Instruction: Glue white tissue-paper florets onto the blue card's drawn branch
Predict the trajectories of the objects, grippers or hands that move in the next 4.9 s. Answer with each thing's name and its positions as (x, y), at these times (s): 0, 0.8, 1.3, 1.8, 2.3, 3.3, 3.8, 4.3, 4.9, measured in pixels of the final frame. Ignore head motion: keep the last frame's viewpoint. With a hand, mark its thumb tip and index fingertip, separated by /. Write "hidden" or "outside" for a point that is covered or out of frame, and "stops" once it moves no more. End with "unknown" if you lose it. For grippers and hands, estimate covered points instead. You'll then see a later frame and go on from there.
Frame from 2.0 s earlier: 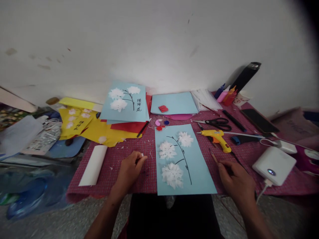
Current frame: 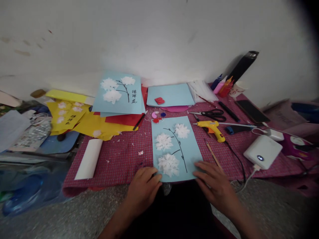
black brush pen: (140, 121) (140, 121) (140, 121) (140, 121) (140, 119) (194, 184) (190, 176) (248, 167) (220, 154)
black pen cap: hidden hidden hidden hidden hidden (172, 189) (172, 182) (151, 179) (154, 159)
left hand: (158, 182)/(162, 177) (153, 183)/(160, 181) (148, 184)/(157, 181) (145, 178)/(149, 184) (138, 125)/(138, 125) (170, 193)/(172, 189) (170, 186)/(168, 193) (152, 181)/(155, 182) (152, 161)/(155, 156)
right hand: (198, 178)/(193, 173) (206, 182)/(201, 177) (211, 155)/(209, 153) (216, 154)/(216, 155) (216, 156)/(218, 154) (181, 181)/(178, 187) (184, 172)/(181, 176) (221, 158)/(216, 166) (206, 151)/(205, 147)

